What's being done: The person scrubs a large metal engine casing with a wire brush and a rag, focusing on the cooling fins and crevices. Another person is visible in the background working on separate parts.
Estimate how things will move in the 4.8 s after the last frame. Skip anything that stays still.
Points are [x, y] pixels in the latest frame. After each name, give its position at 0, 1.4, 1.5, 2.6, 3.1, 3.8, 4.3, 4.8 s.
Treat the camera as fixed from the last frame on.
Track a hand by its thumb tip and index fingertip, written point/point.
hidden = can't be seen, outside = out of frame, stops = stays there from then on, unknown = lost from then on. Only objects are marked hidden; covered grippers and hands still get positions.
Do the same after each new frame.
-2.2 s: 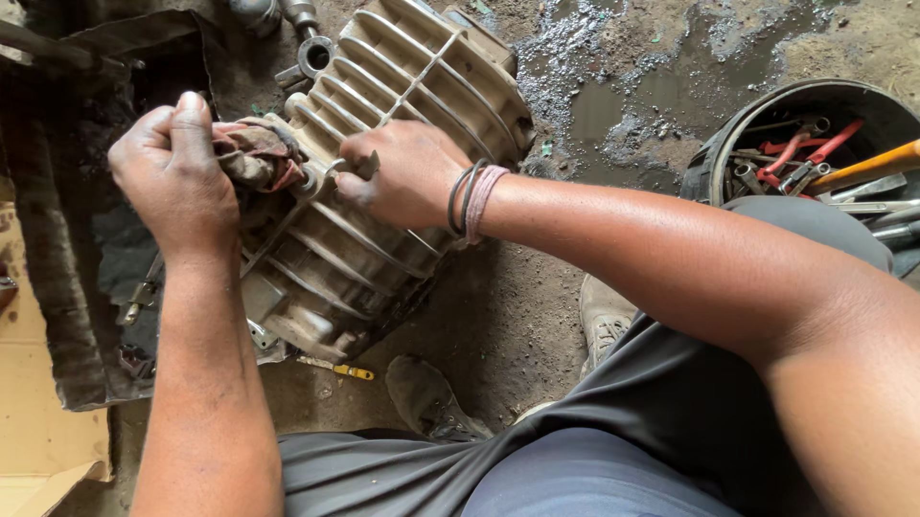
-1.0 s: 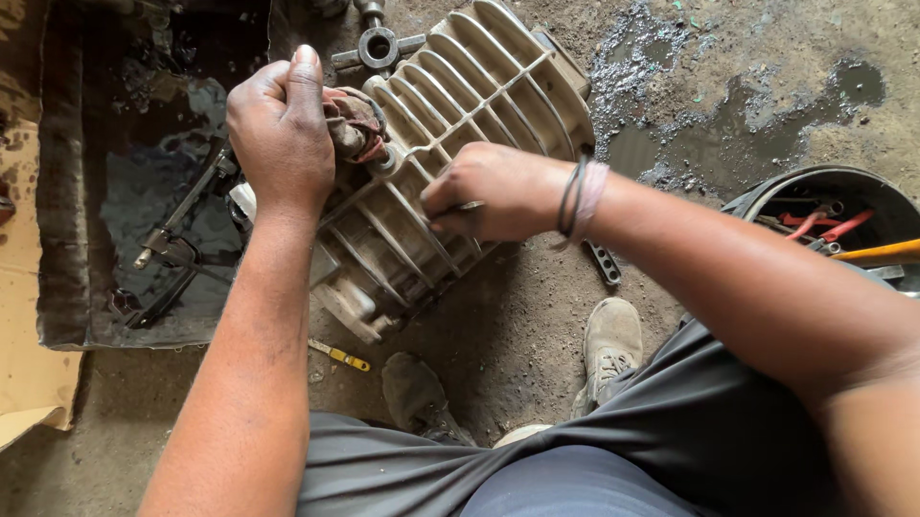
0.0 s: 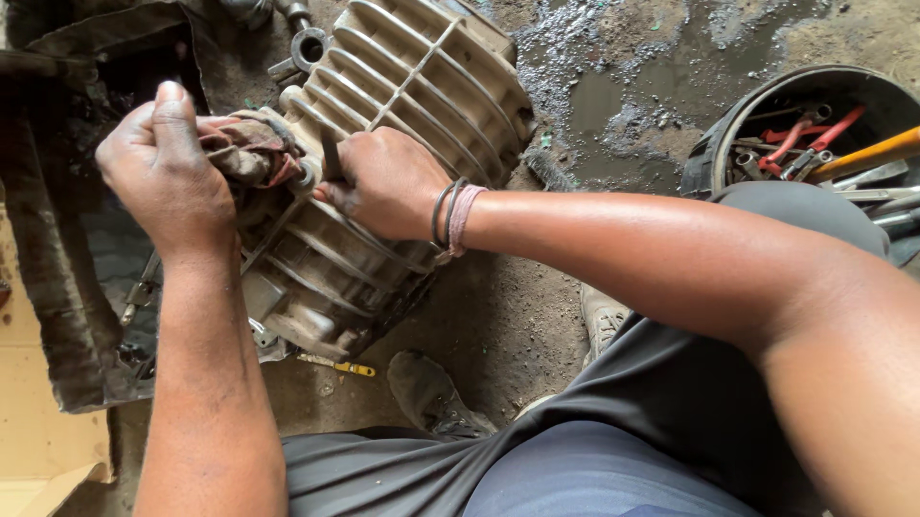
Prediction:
ribbed metal engine casing: [374, 172] [344, 172] [338, 175] [353, 184] [369, 179] stops
thin metal scraper blade: [331, 155] [367, 181] [393, 209] [398, 248] [372, 234] [370, 229] [390, 239] [391, 231]
right hand: [310, 191]/[348, 186] [331, 212]/[358, 207] [367, 239]/[391, 235] [421, 260]/[385, 240] [429, 247]/[380, 230] [422, 248]/[388, 230] [405, 257]/[386, 246] [406, 253]/[392, 237]

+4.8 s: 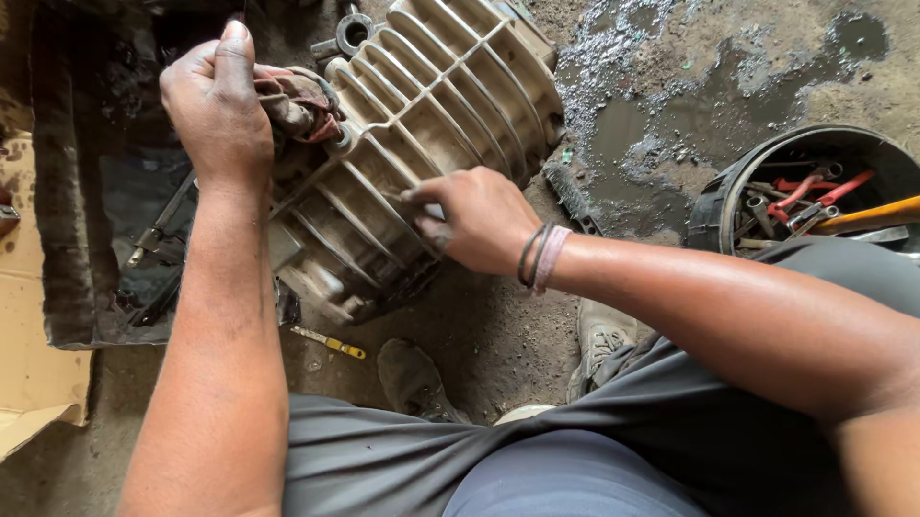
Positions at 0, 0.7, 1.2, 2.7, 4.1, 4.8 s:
ribbed metal engine casing: [402, 151] [401, 154] [400, 153] [370, 166] [363, 168] [375, 155]
thin metal scraper blade: [417, 205] [406, 205] [397, 198] [398, 201] [367, 184] [447, 229]
left hand: [235, 24]/[265, 86] [238, 28]/[257, 88] [246, 24]/[270, 81] [235, 16]/[269, 69] [223, 11]/[257, 64] [228, 15]/[252, 55]
right hand: [429, 227]/[416, 212] [415, 224]/[393, 199] [425, 212]/[398, 189] [411, 219]/[427, 220] [384, 201]/[387, 194] [458, 235]/[470, 233]

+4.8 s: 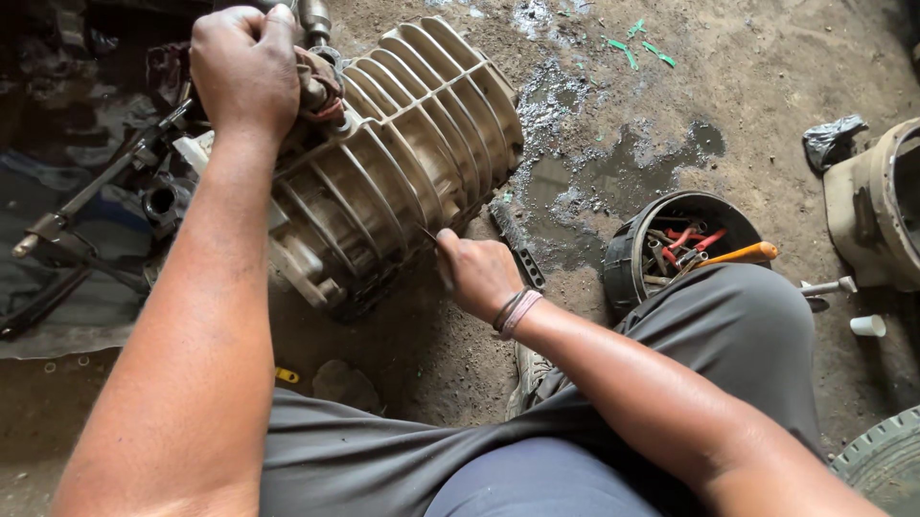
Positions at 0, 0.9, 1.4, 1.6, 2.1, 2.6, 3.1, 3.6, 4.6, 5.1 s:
ribbed metal engine casing: [377, 161] [400, 149] [388, 158] [383, 152] [373, 160] [361, 162] [372, 158] [373, 148] [386, 148] [386, 147]
dirty red rag: [321, 89] [326, 79] [327, 83] [326, 82] [325, 86] [313, 82] [323, 80] [320, 79] [326, 75] [327, 72]
thin metal scraper blade: [430, 237] [430, 246] [430, 238] [439, 244] [428, 199] [378, 118] [391, 147] [384, 125] [390, 137] [393, 143]
left hand: [279, 12]/[287, 51] [287, 3]/[291, 47] [292, 0]/[284, 48] outside/[297, 39] outside/[275, 31] outside/[287, 48] outside/[284, 42] outside/[289, 45] outside/[286, 48] outside/[292, 43]
right hand: [441, 243]/[450, 243] [432, 248]/[438, 244] [429, 242]/[434, 252] [431, 238]/[437, 244] [435, 219]/[436, 220] [386, 113]/[397, 122] [417, 153]/[424, 154] [414, 128]/[396, 122] [465, 221]/[449, 212] [430, 152]/[423, 156]

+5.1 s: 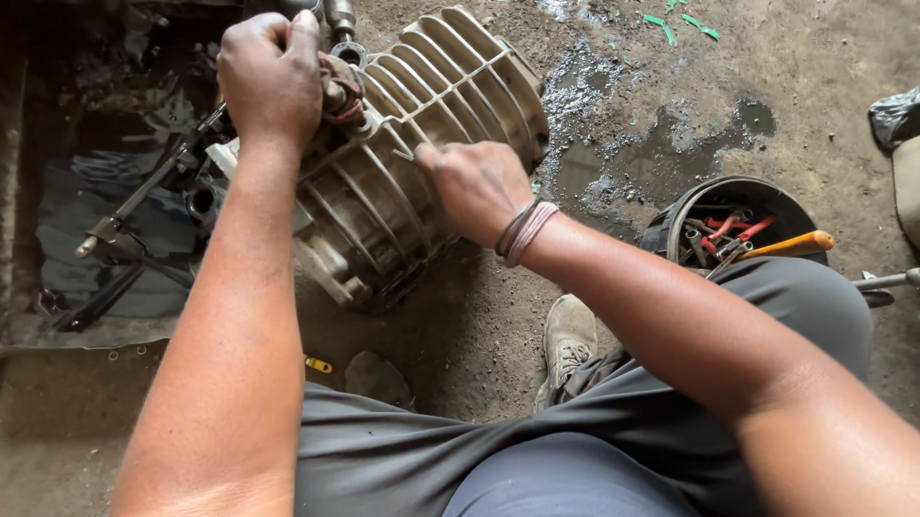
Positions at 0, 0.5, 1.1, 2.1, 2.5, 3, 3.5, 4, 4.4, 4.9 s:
ribbed metal engine casing: [400, 158] [389, 169] [394, 171] [417, 203] [402, 199] [417, 162] [412, 154] stops
dirty red rag: [341, 89] [343, 101] [350, 79] [350, 121] [336, 129] [381, 100] [362, 86] [357, 80] stops
thin metal scraper blade: [405, 155] [387, 147] [407, 128] [443, 133] [428, 143] [415, 95] [401, 98] [408, 115] stops
left hand: [302, 14]/[307, 64] [301, 15]/[314, 63] [325, 33]/[314, 49] [342, 111]/[313, 96] [325, 110]/[316, 110] [357, 74]/[326, 84] [341, 50]/[329, 82] [335, 36]/[324, 59] [327, 35]/[321, 62] [323, 39]/[317, 63]
right hand: [442, 162]/[436, 165] [401, 160]/[411, 160] [426, 133]/[397, 114] [468, 130]/[438, 121] [467, 135]/[440, 135] [422, 95]/[440, 100] [412, 101]/[435, 104] [420, 116]/[436, 119] [421, 114]/[438, 124] [421, 127]/[437, 128]

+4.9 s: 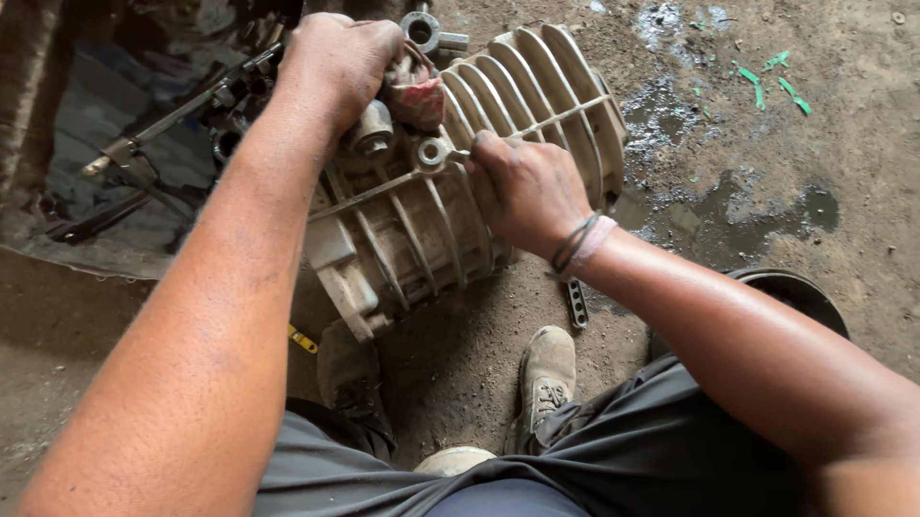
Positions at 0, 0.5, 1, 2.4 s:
thin metal scraper blade: [461, 154] [442, 169] [469, 164] [480, 238]
right hand: [472, 168]/[489, 172] [457, 167]/[484, 186] [473, 168]/[490, 181] [513, 261]/[486, 239]

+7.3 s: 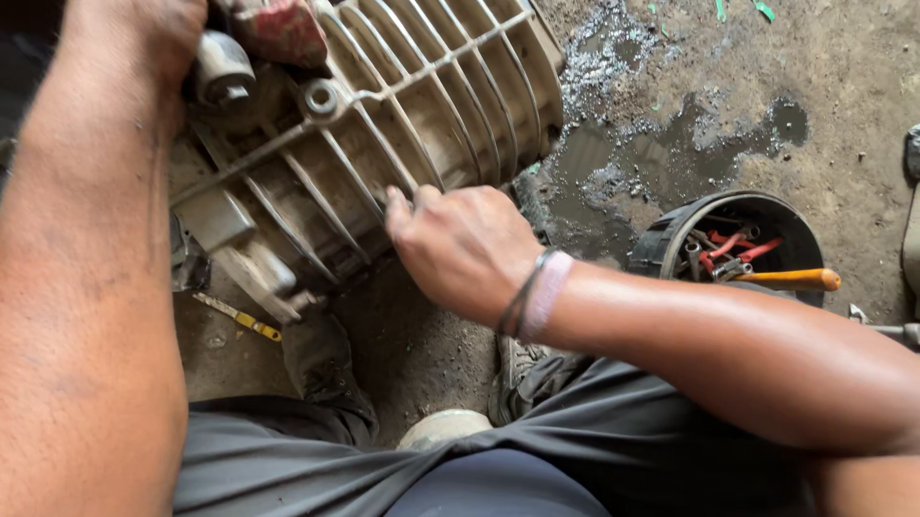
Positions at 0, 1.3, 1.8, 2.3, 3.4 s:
ribbed metal engine casing: hidden hidden hidden [371, 138] [402, 156]
dirty red rag: hidden hidden hidden [275, 18] [320, 39]
thin metal scraper blade: [385, 198] [382, 181] [393, 195] [384, 174] [402, 204]
right hand: [412, 210]/[390, 170] [430, 220]/[413, 177] [428, 205]/[407, 176] [434, 193]/[400, 170] [453, 219]/[404, 184]

